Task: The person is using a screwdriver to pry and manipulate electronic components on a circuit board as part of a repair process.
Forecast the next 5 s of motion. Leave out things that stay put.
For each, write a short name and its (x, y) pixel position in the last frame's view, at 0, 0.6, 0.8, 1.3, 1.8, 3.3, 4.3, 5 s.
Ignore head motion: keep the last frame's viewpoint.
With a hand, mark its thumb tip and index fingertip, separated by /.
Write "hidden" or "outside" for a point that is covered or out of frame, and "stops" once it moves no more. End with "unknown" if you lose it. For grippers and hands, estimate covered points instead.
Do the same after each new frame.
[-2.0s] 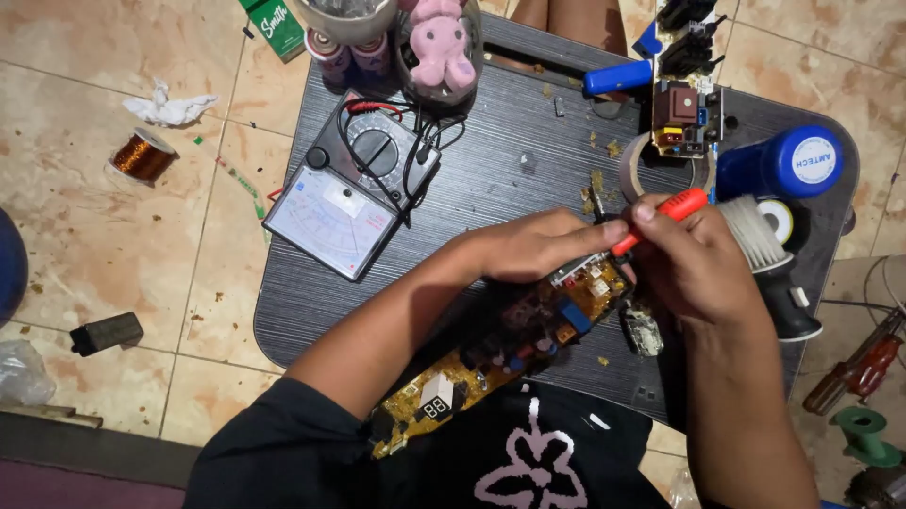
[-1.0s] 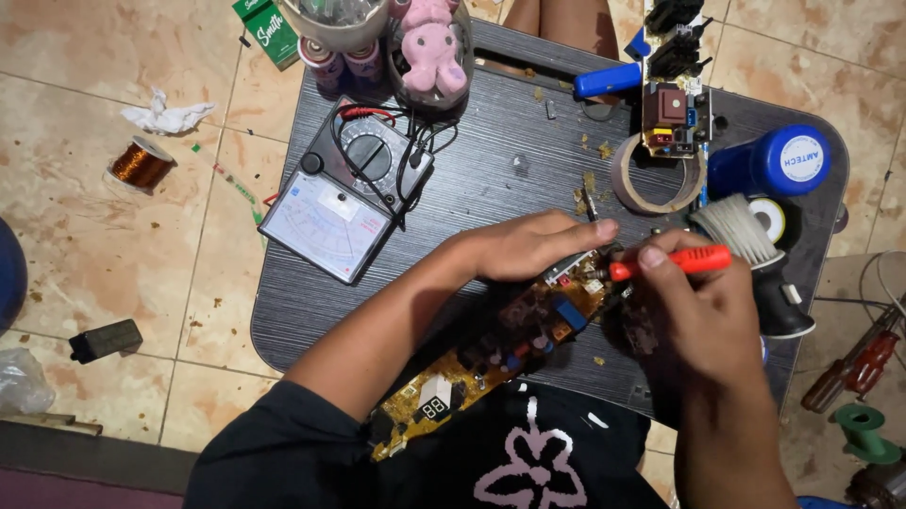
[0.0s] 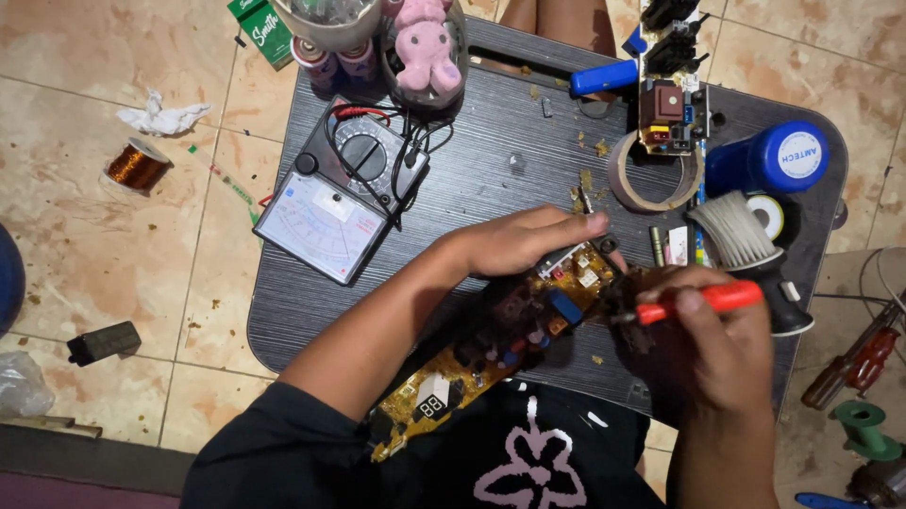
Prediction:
red-handled screwdriver: (679, 305) (650, 319) (637, 326) (639, 352) (635, 340) (633, 321) (609, 335) (634, 343)
left hand: (598, 217)/(625, 263) (586, 209)/(620, 249) (589, 201)/(625, 267) (591, 196)/(624, 268) (595, 197)/(628, 269) (594, 195)/(627, 264) (588, 184)/(629, 265) (588, 188)/(629, 269)
right hand: (679, 295)/(651, 308) (629, 308)/(633, 290) (623, 316)/(628, 296) (613, 334)/(625, 321) (611, 323)/(627, 312) (605, 304)/(625, 290) (584, 307)/(600, 292) (601, 319)/(612, 308)

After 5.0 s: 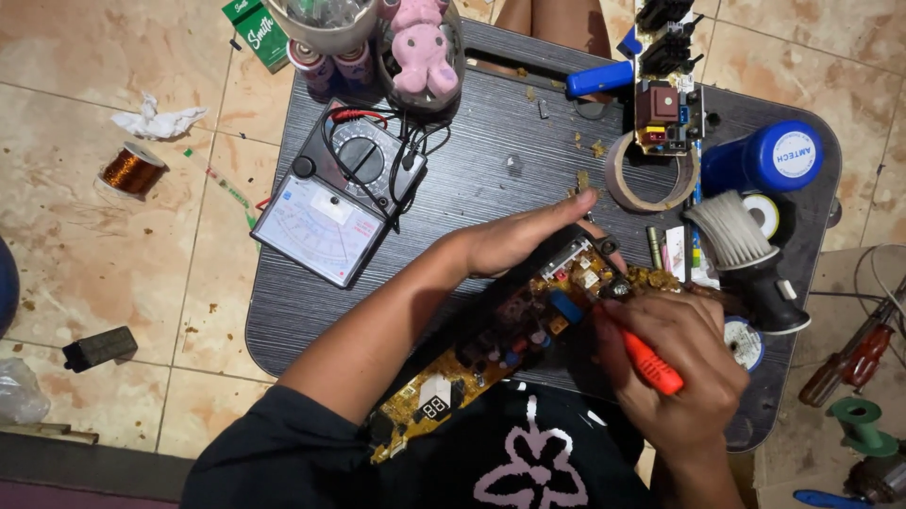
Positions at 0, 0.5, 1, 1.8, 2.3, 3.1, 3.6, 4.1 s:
red-handled screwdriver: (633, 344) (628, 336) (595, 329) (648, 315) (675, 312) (674, 310) (672, 303) (733, 355)
long yellow circuit board in black casing: (490, 341) (491, 340) (488, 338) (488, 341) (496, 342) (498, 340) (498, 340) (516, 329)
left hand: (585, 190)/(626, 270) (593, 193)/(629, 269) (586, 194)/(595, 195) (588, 194)/(610, 236) (591, 206)/(600, 230) (593, 209)/(597, 226) (596, 212)/(608, 232) (611, 220)/(634, 241)
right hand: (600, 320)/(611, 310) (598, 313)/(616, 309) (574, 311)/(593, 295) (628, 287)/(646, 281) (658, 303)/(668, 284) (653, 306)/(664, 292) (649, 305)/(655, 294) (736, 355)/(742, 342)

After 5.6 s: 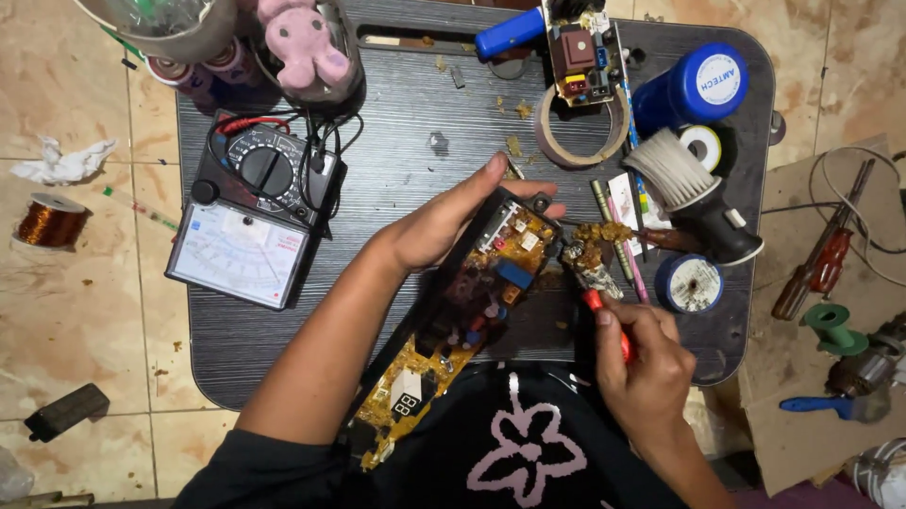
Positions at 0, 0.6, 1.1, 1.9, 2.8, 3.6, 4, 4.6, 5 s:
red-handled screwdriver: (602, 312) (624, 324) (668, 316) (646, 323) (644, 327) (646, 320) (636, 327) (635, 328) (640, 351)
long yellow circuit board in black casing: (453, 328) (457, 325) (474, 325) (482, 328) (484, 332) (483, 328) stops
left hand: (500, 160)/(563, 190) (503, 162)/(559, 183) (508, 168)/(574, 189) (528, 174)/(581, 189) (519, 168)/(577, 189) (524, 175)/(579, 186) (518, 169)/(573, 185) stops
right hand: (609, 316)/(608, 314) (648, 332)/(637, 333) (670, 326)/(673, 304) (637, 335)/(643, 314) (646, 358)/(638, 331) (647, 331)/(649, 301) (640, 334)/(639, 317) (639, 351)/(631, 321) (636, 381)/(638, 337)

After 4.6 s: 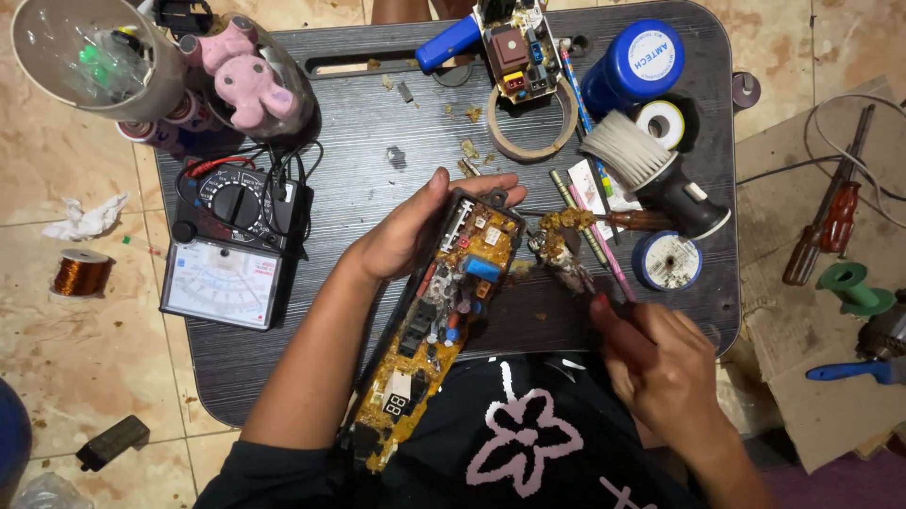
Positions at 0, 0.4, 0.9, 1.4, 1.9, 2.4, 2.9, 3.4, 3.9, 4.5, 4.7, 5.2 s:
red-handled screwdriver: (606, 311) (615, 334) (608, 291) (611, 304) (636, 315) (633, 257) (546, 207) (525, 200) (511, 189) (519, 197) (519, 207) (528, 236)
long yellow circuit board in black casing: (435, 327) (435, 326) (434, 327) (434, 328) (433, 329) (417, 340) (411, 332) (419, 335) (421, 345) (421, 349) (419, 348) (414, 345)
left hand: (444, 175)/(517, 180) (445, 174)/(517, 179) (446, 177)/(515, 177) (448, 178)/(515, 178) (448, 178)/(514, 178) (419, 172)/(509, 201) (431, 169)/(502, 195) (450, 176)/(506, 196) (463, 179)/(496, 196) (472, 185)/(508, 187) (465, 182)/(509, 192) (454, 181)/(514, 212)
right hand: (615, 334)/(598, 305) (619, 364)/(606, 320) (612, 297)/(597, 286) (619, 308)/(613, 320) (643, 313)/(630, 330) (614, 268)/(639, 246) (545, 205)/(558, 190) (518, 195)/(526, 185) (506, 176)/(516, 173) (512, 185)/(516, 183) (509, 195)/(517, 189) (529, 232)/(533, 217)

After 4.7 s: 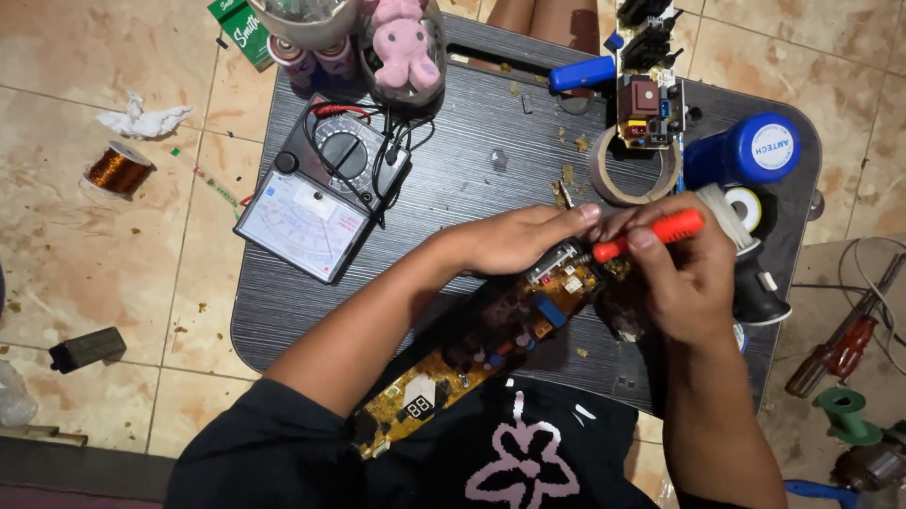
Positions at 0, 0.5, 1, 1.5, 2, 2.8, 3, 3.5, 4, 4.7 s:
red-handled screwdriver: (634, 242) (651, 271) (640, 265) (632, 273) (631, 254) (608, 240) (593, 267) (613, 271) (607, 325) (641, 269)
left hand: (591, 203)/(605, 226) (587, 198)/(607, 245) (583, 196)/(600, 242) (582, 197)/(591, 235) (575, 190)/(581, 235) (575, 192)/(597, 212) (572, 186)/(579, 236) (577, 193)/(582, 240) (575, 191)/(582, 238) (575, 194)/(593, 244)
right hand: (633, 228)/(635, 225) (657, 269)/(658, 255) (624, 265)/(646, 256) (610, 267)/(641, 265) (615, 250)/(634, 248) (594, 233)/(604, 232) (579, 269)/(593, 258) (606, 267)/(617, 260) (591, 338)/(615, 307) (639, 263)/(656, 260)

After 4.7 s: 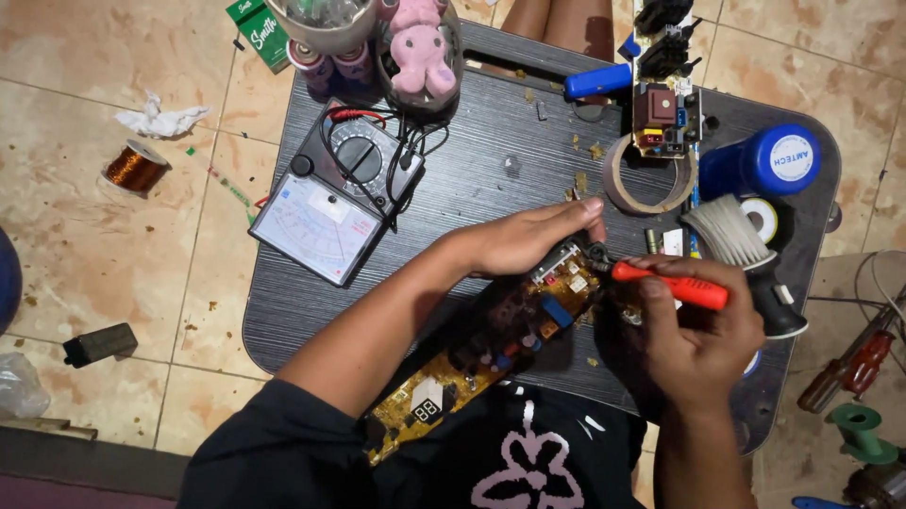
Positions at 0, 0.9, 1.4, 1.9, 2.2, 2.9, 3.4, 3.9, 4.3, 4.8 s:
red-handled screwdriver: (655, 280) (640, 255) (674, 258) (633, 242) (607, 265) (621, 298) (616, 363) (653, 287) (645, 279) (644, 255)
left hand: (590, 202)/(605, 253) (595, 205)/(611, 251) (592, 202)/(613, 250) (590, 200)/(609, 209) (586, 193)/(590, 245) (593, 197)/(590, 245) (580, 185)/(589, 228) (577, 178)/(609, 231) (577, 178)/(618, 225) (579, 184)/(622, 223)
right hand: (654, 274)/(670, 271) (640, 240)/(650, 243) (679, 238)/(680, 247) (627, 231)/(642, 234) (598, 256)/(614, 253) (610, 292)/(622, 284) (596, 375)/(621, 358) (652, 287)/(668, 280) (640, 275)/(658, 269) (640, 240)/(651, 243)

